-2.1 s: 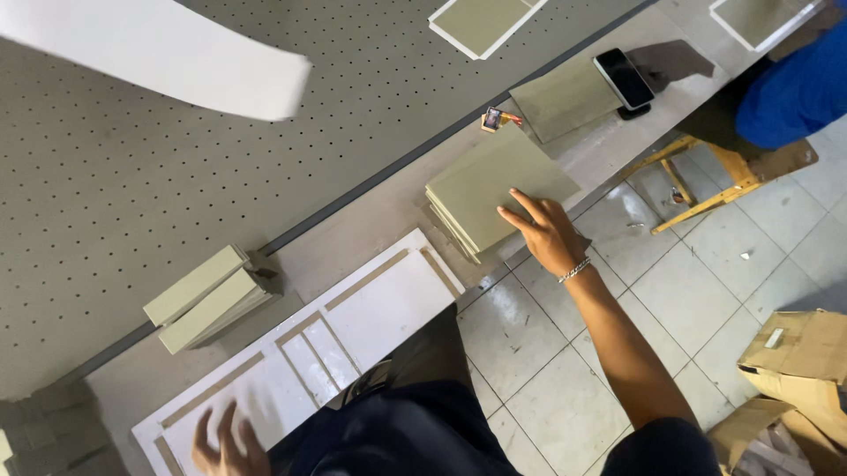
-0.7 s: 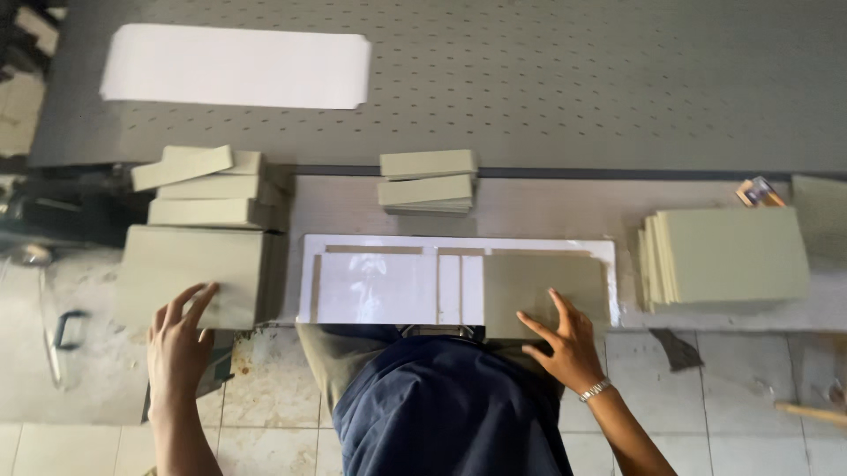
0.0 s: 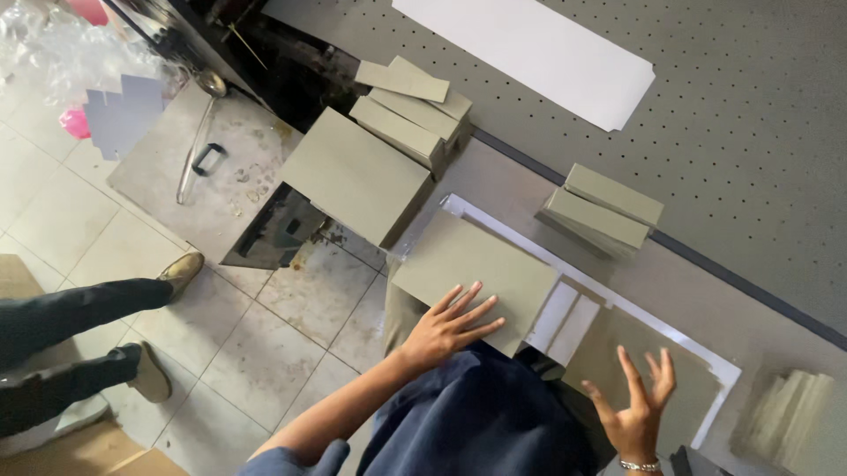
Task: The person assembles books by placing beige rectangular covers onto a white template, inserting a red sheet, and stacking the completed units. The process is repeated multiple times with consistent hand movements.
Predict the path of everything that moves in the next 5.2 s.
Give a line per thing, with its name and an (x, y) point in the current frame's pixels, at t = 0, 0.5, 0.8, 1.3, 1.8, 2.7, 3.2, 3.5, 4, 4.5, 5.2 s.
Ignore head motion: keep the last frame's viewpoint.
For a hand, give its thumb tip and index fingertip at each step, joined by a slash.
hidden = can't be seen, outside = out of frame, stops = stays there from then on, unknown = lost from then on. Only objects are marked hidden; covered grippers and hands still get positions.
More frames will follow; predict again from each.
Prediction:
large beige cover board: (474, 278) (483, 277) (485, 277) (495, 280) stops
narrow beige spine strip: (614, 194) (614, 194) (614, 194) (607, 191) (681, 245) (566, 321) (565, 321) (566, 323) (568, 329) (561, 332) (554, 335)
narrow beige spine strip: (598, 219) (598, 219) (598, 219) (600, 217) (599, 214) (600, 221) (598, 222) (551, 313) (540, 321) (535, 322) (529, 317)
red sheet with white back: (527, 50) (527, 50) (527, 50) (527, 50) (527, 50) (527, 50) (527, 50) (527, 50) (527, 50) (527, 50) outside
left hand: (475, 331)/(503, 320) (482, 325)/(507, 318) (494, 341)/(507, 319) (561, 218)/(583, 204) (560, 207)/(590, 189) (544, 219)/(571, 194) (566, 249)/(578, 215) (543, 357)/(550, 324) (548, 339)/(568, 314) (551, 327)/(569, 300) (563, 314)/(570, 292)
right hand: (588, 384)/(620, 353) (574, 367)/(601, 340) (616, 299)/(626, 283) (631, 208)/(633, 191) (688, 282)/(715, 253) (550, 349)/(566, 328) (554, 349)/(564, 328) (561, 349)/(565, 331) (566, 344)/(585, 312) (575, 338)/(589, 312) (730, 210)/(806, 183)

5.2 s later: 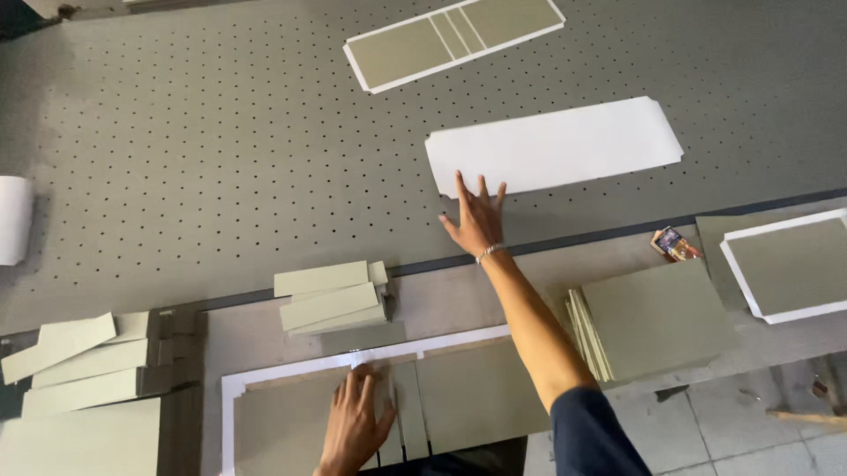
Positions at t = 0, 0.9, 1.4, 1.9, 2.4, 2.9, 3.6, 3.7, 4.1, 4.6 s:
narrow beige spine strip: (384, 413) outside outside hidden hidden hidden hidden hidden hidden hidden
red sheet with white back: (553, 147) hidden outside outside (421, 471) (405, 475) outside outside outside outside
left hand: (388, 402)/(380, 380) (239, 278)/(320, 298) outside/(20, 390) (181, 465)/(197, 426) (214, 446)/(226, 415) (227, 439)/(234, 410) (249, 437)/(254, 410) (245, 440)/(256, 406) (246, 432)/(260, 405) (250, 431)/(261, 405)
right hand: (440, 216)/(458, 170) (542, 323)/(567, 308) (547, 336)/(561, 346) (538, 378)/(537, 360) (545, 367)/(543, 351) (547, 367)/(544, 352) (550, 369)/(550, 354) stops

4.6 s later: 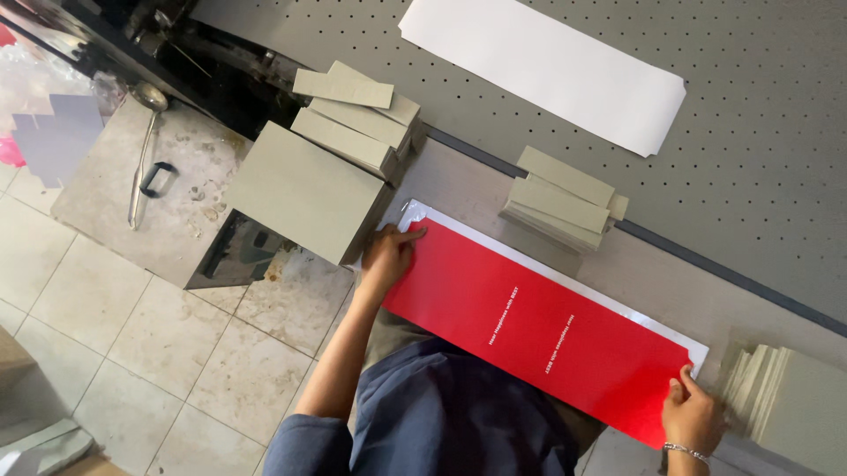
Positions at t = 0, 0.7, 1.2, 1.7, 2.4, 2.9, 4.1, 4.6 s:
red sheet with white back: (533, 331) (526, 319) (527, 317) (529, 322) (533, 316) (553, 294) (845, 125) (845, 125)
left hand: (407, 246)/(424, 233) (413, 247)/(426, 227) (499, 283)/(493, 242) (468, 260)/(453, 220) (506, 362)/(525, 363) (437, 251)/(447, 250) (533, 109)/(521, 87) (459, 284)/(471, 276)
right hand: (673, 383)/(679, 370) (610, 331)/(647, 312) (637, 342)/(677, 328) (518, 310)/(547, 277) (549, 364)/(531, 341) (694, 389)/(691, 375) (676, 285)/(691, 275) (601, 343)/(608, 331)

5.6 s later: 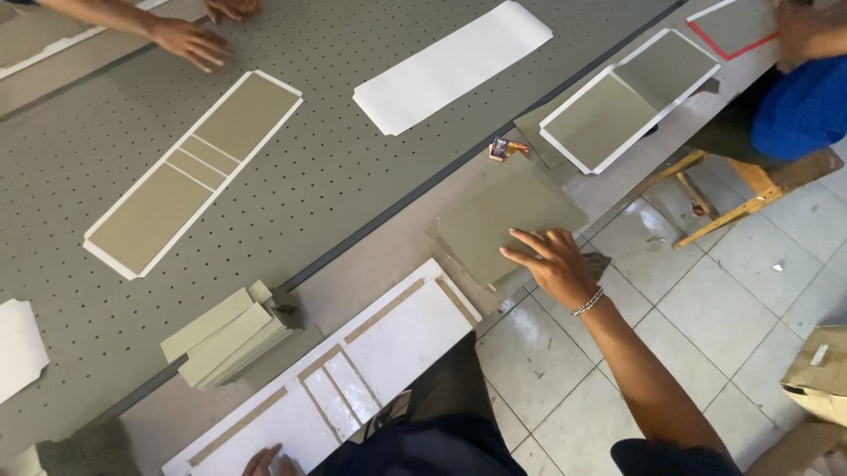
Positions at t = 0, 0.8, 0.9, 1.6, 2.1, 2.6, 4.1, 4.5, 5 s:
large beige cover board: (511, 219) (424, 355) (417, 355) (411, 345) (400, 349) stops
large beige cover board: outside outside outside outside outside outside outside (256, 468) (256, 468)
left hand: (283, 452)/(274, 438) (279, 456)/(272, 446) (280, 458)/(272, 448) outside/(239, 459) outside outside (290, 450)/(260, 429) (239, 437)/(236, 430) (229, 358)/(221, 338)
right hand: (537, 253)/(503, 252) (432, 391)/(417, 392) (424, 391)/(409, 391) (421, 401)/(406, 384) (383, 390)/(369, 373) (394, 384)/(381, 366) (302, 431)/(286, 401) (270, 390)/(268, 385) (232, 316)/(221, 300)

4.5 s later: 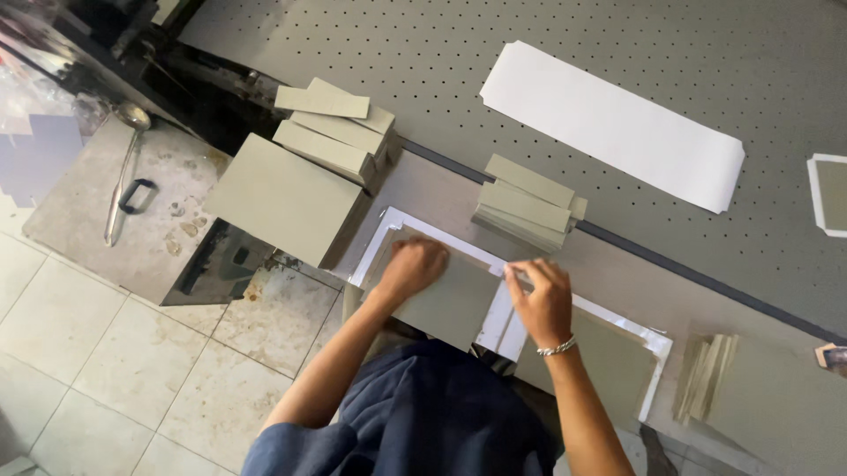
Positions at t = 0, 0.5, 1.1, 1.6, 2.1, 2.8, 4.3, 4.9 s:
narrow beige spine strip: (529, 181) (530, 183) (585, 291) (523, 325) (525, 324) (524, 328) (528, 340) (528, 340)
narrow beige spine strip: (524, 206) (521, 208) (531, 208) (503, 319) (503, 315) (505, 318) (514, 335) (514, 335)
red sheet with white back: (611, 126) (611, 126) (611, 126) (611, 126) (611, 126) (611, 126) outside outside
left hand: (450, 260)/(447, 252) (499, 213)/(516, 197) (497, 216)/(523, 190) (499, 352)/(506, 322) (499, 344)/(506, 314) (505, 330)/(512, 299) (565, 297)/(578, 287) (825, 230)/(806, 250)
right hand: (507, 268)/(510, 264) (537, 194)/(544, 177) (593, 306)/(598, 306) (505, 353)/(519, 334) (506, 344)/(518, 321) (518, 340)/(540, 304) (631, 279)/(674, 257) (692, 339)/(710, 332)

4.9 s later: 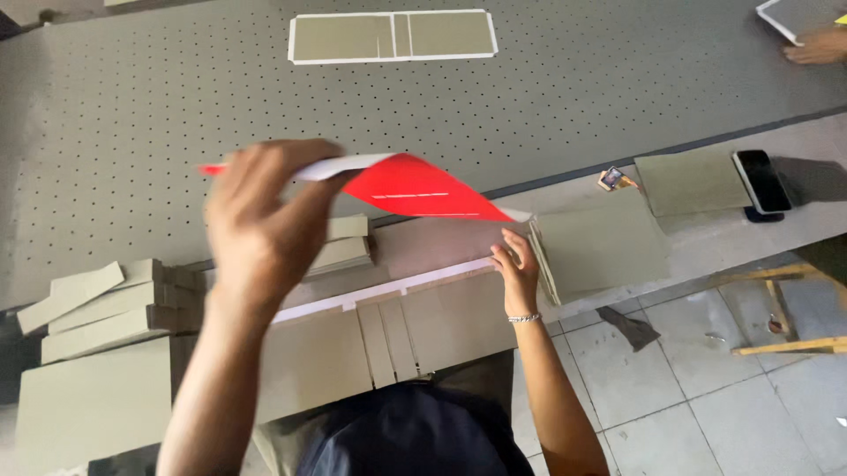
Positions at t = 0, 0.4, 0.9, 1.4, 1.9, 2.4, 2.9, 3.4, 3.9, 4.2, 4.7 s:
red sheet with white back: (390, 182) (305, 252) (365, 337) (374, 337) (369, 340) (332, 357) (318, 362) (315, 361) (315, 363) (316, 355) (353, 328)
right hand: (493, 247)/(503, 233) (473, 245)/(475, 237) (517, 304)/(511, 280) (518, 304)/(510, 278) (519, 305)/(508, 279) (521, 305)/(511, 282) (522, 303)/(512, 281) (522, 303)/(511, 281) (525, 304)/(514, 281) (519, 304)/(512, 282) (402, 311)/(414, 275)

